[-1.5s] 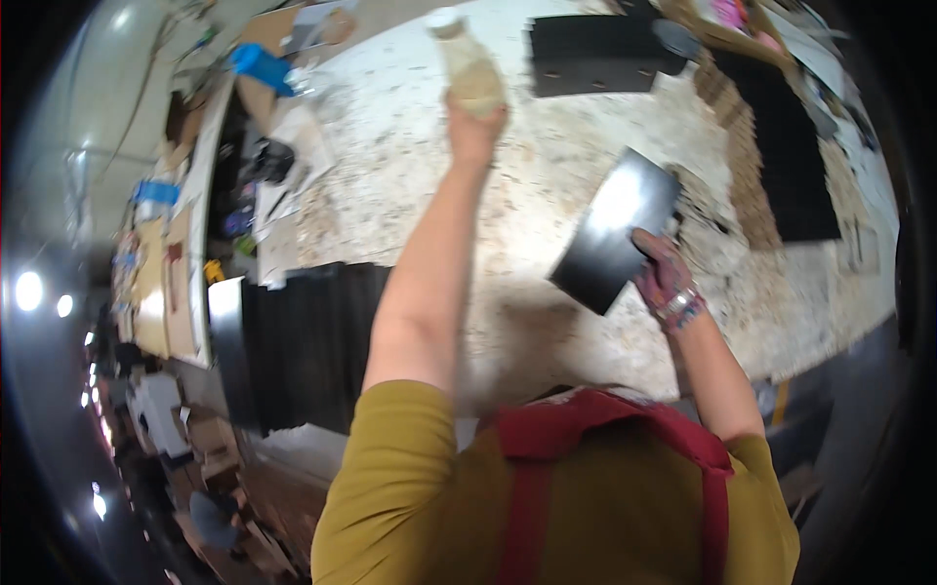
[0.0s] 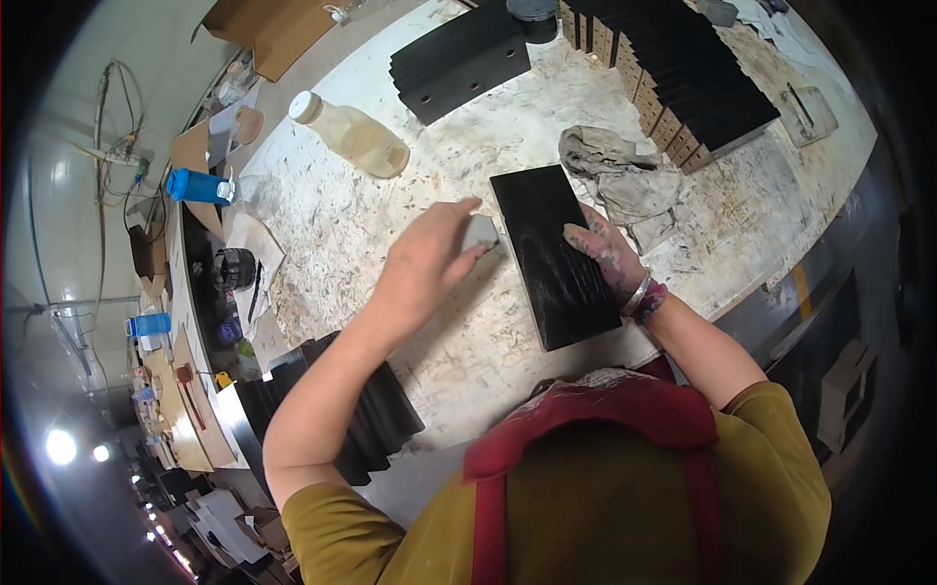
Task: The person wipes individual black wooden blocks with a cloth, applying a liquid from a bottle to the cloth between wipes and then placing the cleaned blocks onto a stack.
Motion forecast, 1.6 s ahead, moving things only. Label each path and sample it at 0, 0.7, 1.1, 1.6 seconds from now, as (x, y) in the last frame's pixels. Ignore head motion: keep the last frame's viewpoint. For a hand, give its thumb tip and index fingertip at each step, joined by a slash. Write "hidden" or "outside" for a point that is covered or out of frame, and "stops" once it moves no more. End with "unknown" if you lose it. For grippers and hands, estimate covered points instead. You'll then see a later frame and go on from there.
glossy black wooden block: (555, 254) (554, 272) (553, 251) (556, 202)
small gray sanding sponge: (479, 233) (492, 260) (442, 245) (527, 341)
left hand: (476, 248)/(473, 200) (482, 270)/(479, 233) (445, 255)/(431, 213) (518, 358)/(526, 323)
right hand: (585, 233)/(561, 204) (585, 249)/(559, 210) (601, 251)/(577, 174) (588, 183)/(574, 124)

